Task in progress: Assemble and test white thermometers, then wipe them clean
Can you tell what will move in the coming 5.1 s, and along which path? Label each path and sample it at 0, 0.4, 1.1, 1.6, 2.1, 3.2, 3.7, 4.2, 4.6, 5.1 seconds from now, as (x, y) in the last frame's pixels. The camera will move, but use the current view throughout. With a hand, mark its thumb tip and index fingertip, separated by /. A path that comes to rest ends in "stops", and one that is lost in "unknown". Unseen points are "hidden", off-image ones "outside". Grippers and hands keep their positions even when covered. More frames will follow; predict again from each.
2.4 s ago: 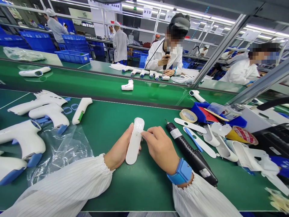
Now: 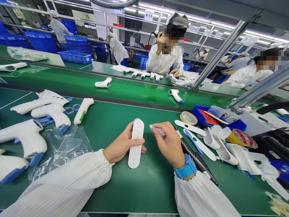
white wiping cloth: (156, 129) (156, 129) (155, 129) (156, 129) (155, 130) (240, 109) (240, 109) (232, 100) (157, 136) (153, 138)
left hand: (146, 139)/(141, 122) (144, 135)/(141, 124) (135, 123)/(143, 129) (135, 123)/(142, 128) (136, 123)/(141, 127) unknown
right hand: (154, 128)/(151, 127) (154, 128)/(151, 127) (154, 128)/(151, 127) (155, 128)/(151, 127) (153, 129)/(150, 128) (240, 102)/(242, 101) (234, 100)/(242, 110) (227, 98)/(234, 103) (159, 135)/(155, 136) (153, 136)/(150, 137)

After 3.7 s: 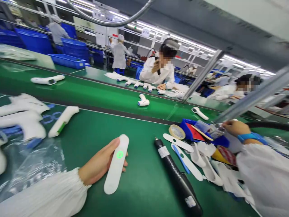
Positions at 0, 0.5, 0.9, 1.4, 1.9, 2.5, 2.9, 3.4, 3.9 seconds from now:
white wiping cloth: (221, 126) (214, 118) (141, 156) (136, 158) (132, 161) (119, 162) (119, 164) (122, 162) (123, 160)
left hand: (120, 139)/(125, 141) (120, 139)/(125, 140) (119, 140)/(125, 141) (127, 154)/(127, 143) (124, 147)/(128, 143) stops
right hand: (216, 117)/(223, 126) (209, 116)/(215, 121) (142, 155)/(138, 156) (136, 156)/(133, 157) (132, 160)/(129, 161) (123, 163)/(117, 164) (125, 162)/(119, 163) stops

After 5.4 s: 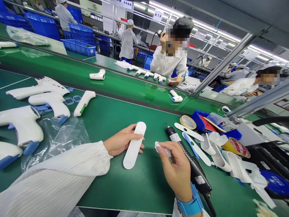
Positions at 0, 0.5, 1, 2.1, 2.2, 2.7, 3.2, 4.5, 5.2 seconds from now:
white thermometer with indicator light: (135, 145) (135, 145) (134, 143) (134, 138) (134, 139) (134, 139) (134, 140) stops
white wiping cloth: (162, 148) (161, 148) (161, 148) (161, 147) (161, 147) (155, 146) (139, 137) (145, 135) (145, 135)
left hand: (145, 135)/(143, 126) (142, 125)/(144, 129) (144, 134)/(142, 123) (136, 119)/(140, 121) (136, 119)/(141, 121) (138, 120)/(142, 123) (139, 121)/(143, 125) stops
right hand: (160, 148)/(157, 145) (161, 148)/(157, 146) (160, 148)/(156, 146) (160, 147)/(157, 145) (160, 146)/(157, 144) (155, 146)/(151, 144) (142, 138)/(137, 136) (149, 139)/(143, 135) (151, 139)/(143, 135)

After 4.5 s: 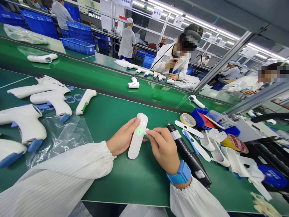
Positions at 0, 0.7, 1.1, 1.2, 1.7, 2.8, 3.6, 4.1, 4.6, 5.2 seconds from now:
white thermometer with indicator light: (138, 136) (138, 137) (136, 137) (139, 139) (137, 139) (137, 143) (137, 146) stops
white wiping cloth: (147, 131) (147, 132) (147, 130) (149, 131) (142, 136) (154, 141) (143, 139) (158, 147) (144, 142) (143, 142)
left hand: (141, 119)/(146, 119) (142, 120)/(146, 121) (143, 120)/(145, 122) (143, 121)/(146, 122) (141, 120)/(145, 123) (143, 123)/(147, 128) (146, 126)/(147, 131) (145, 125)/(147, 130) stops
right hand: (151, 136)/(145, 132) (153, 136)/(145, 132) (151, 135)/(143, 134) (153, 133)/(147, 132) (147, 138)/(141, 135) (154, 141)/(151, 141) (145, 141)/(142, 142) (157, 147)/(153, 146) (147, 143)/(143, 141) (143, 142)/(140, 143)

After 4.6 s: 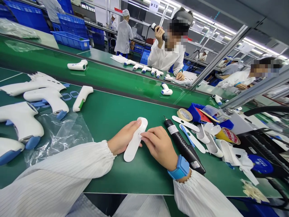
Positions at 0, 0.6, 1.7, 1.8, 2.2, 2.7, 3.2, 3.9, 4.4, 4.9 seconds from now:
white thermometer with indicator light: (135, 140) (134, 140) (137, 139) (137, 139) (136, 137) (136, 134) (137, 133) (135, 133) (125, 127) (132, 127)
white wiping cloth: (142, 136) (141, 136) (156, 140) (156, 140) (155, 138) (155, 139) (160, 139) (242, 146) (233, 109) (204, 113)
left hand: (143, 120)/(145, 125) (142, 120)/(143, 125) (142, 120)/(146, 124) (142, 119)/(146, 124) (141, 117)/(145, 122) (138, 115)/(144, 120) (138, 115)/(145, 119) (139, 115)/(143, 118) (128, 114)/(124, 113) (133, 111)/(139, 118)
right hand: (145, 137)/(141, 135) (141, 136)/(138, 138) (160, 127)/(158, 131) (160, 128)/(158, 130) (161, 127)/(158, 130) (161, 128)/(159, 132) (166, 129)/(164, 134) (250, 127)/(245, 133) (240, 101)/(238, 103) unknown

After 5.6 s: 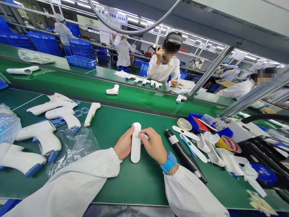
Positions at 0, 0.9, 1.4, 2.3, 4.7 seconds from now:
white thermometer with indicator light: (136, 143) (135, 143) (137, 143) (137, 144) (157, 149)
white wiping cloth: (143, 135) (139, 141) (145, 134) (143, 135) (150, 138)
left hand: (135, 125)/(140, 128) (136, 125)/(140, 128) (137, 126)/(142, 127) (138, 127)/(143, 129) (159, 161)/(158, 161)
right hand: (140, 136)/(138, 136) (138, 137)/(136, 139) (143, 132)/(140, 134) (140, 136)/(139, 137) (146, 131)/(144, 129)

